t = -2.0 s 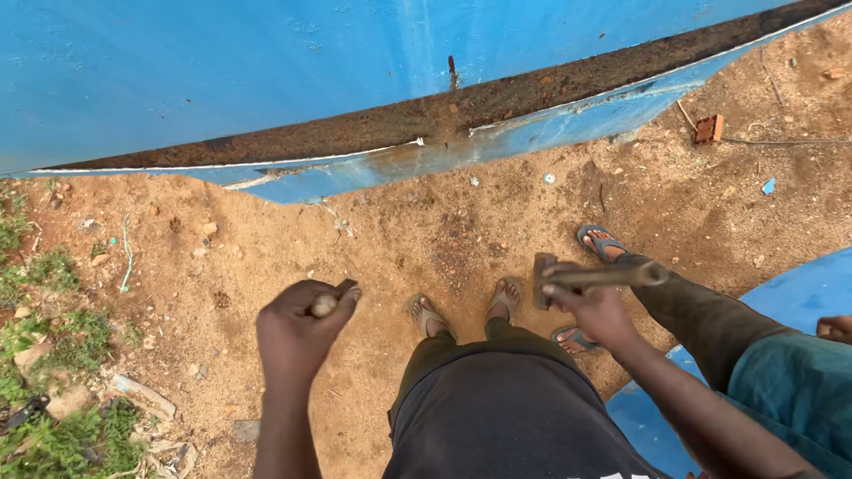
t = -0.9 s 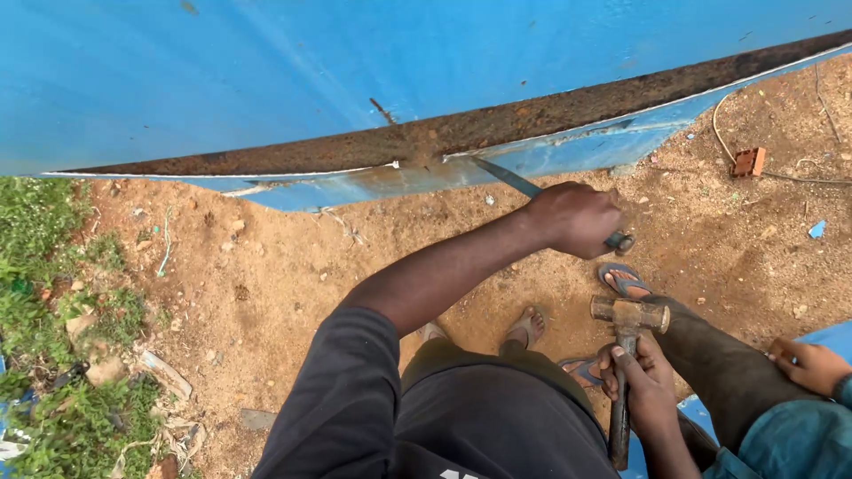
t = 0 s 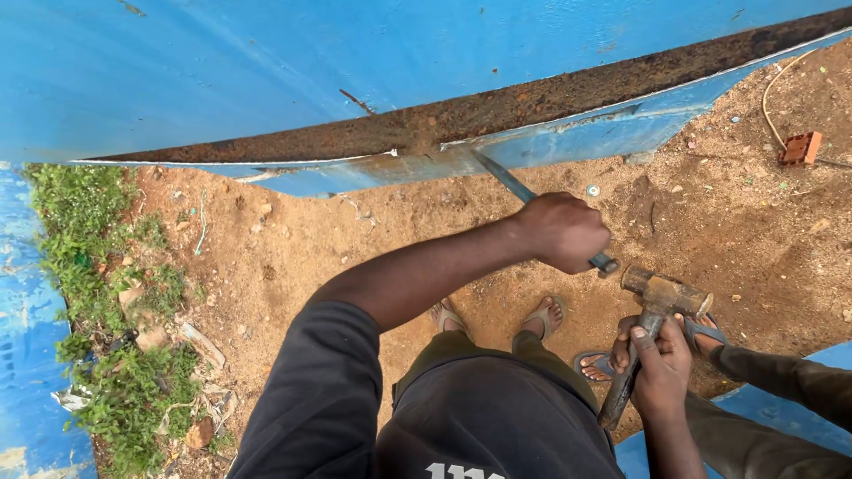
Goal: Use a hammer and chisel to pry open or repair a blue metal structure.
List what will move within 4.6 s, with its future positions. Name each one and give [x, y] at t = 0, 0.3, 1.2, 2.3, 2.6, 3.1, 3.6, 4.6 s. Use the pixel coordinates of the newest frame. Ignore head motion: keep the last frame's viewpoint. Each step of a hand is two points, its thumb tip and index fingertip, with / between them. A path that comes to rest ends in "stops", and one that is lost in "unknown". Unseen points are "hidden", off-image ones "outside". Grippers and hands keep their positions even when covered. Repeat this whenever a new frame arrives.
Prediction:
blue-grey steel chisel: [535, 204] [553, 202] [536, 200] [526, 203] [486, 190] [524, 192] [524, 200] [362, 192]
small rusty sledgehammer: [644, 335] [632, 349] [574, 321] [690, 395] [650, 358] [688, 385] [711, 375] [601, 383]
left hand: [577, 251]/[560, 250] [583, 241]/[575, 242] [566, 233]/[563, 232] [561, 243]/[554, 241] [535, 227]/[522, 228] [563, 236]/[556, 233] [564, 239]/[553, 241] [403, 188]/[386, 202]
right hand: [637, 330]/[635, 323] [627, 342]/[625, 335] [568, 307]/[577, 294] [665, 366]/[689, 371] [635, 344]/[655, 333] [688, 369]/[698, 368] [682, 352]/[695, 354] [581, 373]/[591, 364]

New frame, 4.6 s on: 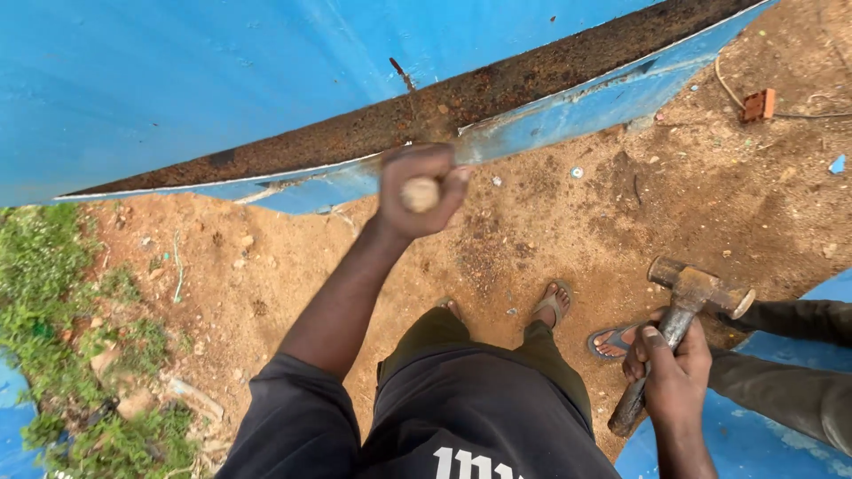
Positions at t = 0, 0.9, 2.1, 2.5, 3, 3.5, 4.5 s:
blue-grey steel chisel: [419, 186] [391, 180] [407, 203] [425, 179] [397, 180] [394, 177] [388, 176]
small rusty sledgehammer: [670, 335] [522, 400] [412, 393] [427, 342] [428, 370] [363, 450] [369, 442]
left hand: [461, 175]/[445, 193] [421, 172]/[407, 187] [441, 265]/[428, 262] [455, 207]/[444, 215] [422, 236]/[412, 236] [427, 228]/[407, 230] [416, 227]/[404, 217]
right hand: [647, 331]/[654, 320] [508, 393]/[517, 376] [392, 386]/[422, 365] [408, 333]/[415, 333] [409, 361]/[417, 353] [350, 465]/[370, 445] outside/[346, 461]

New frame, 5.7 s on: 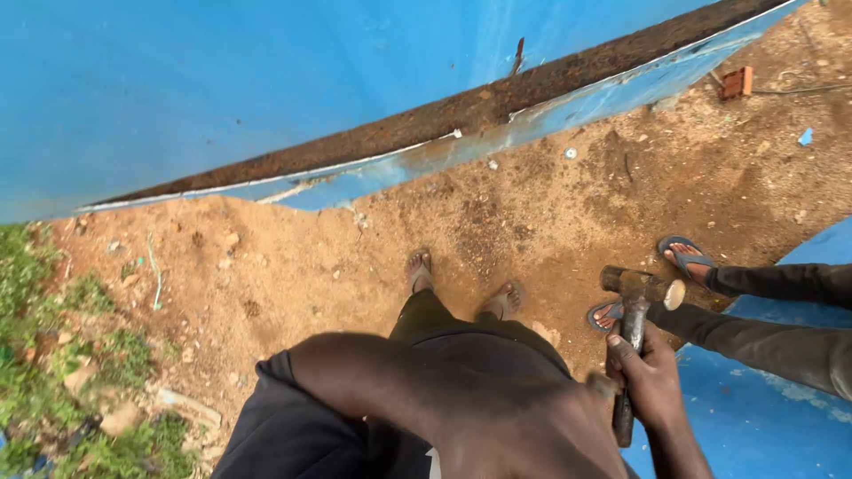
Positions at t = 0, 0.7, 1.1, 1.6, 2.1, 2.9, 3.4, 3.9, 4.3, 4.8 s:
blue-grey steel chisel: [596, 406] [586, 420] [375, 312] [307, 336] [327, 281] [319, 295] [363, 292] [517, 252] [496, 182] [393, 341]
small rusty sledgehammer: [631, 335] [637, 341] [597, 326] [504, 158] [498, 167] [486, 182] [537, 342] [608, 438] [578, 415] [554, 410]
left hand: outside outside [436, 308]/[420, 313] [320, 342]/[318, 336] [339, 285]/[330, 293] [329, 300]/[325, 309] [377, 294]/[371, 300] [587, 331]/[553, 322] [542, 221]/[532, 224] [442, 343]/[427, 338]
right hand: [611, 338]/[614, 338] [620, 347]/[621, 339] [580, 330]/[580, 328] [487, 177]/[490, 169] [481, 174]/[489, 166] [474, 191]/[484, 182] [524, 345]/[531, 346] [590, 431]/[598, 445] [567, 412]/[573, 425] [557, 386]/[560, 396]

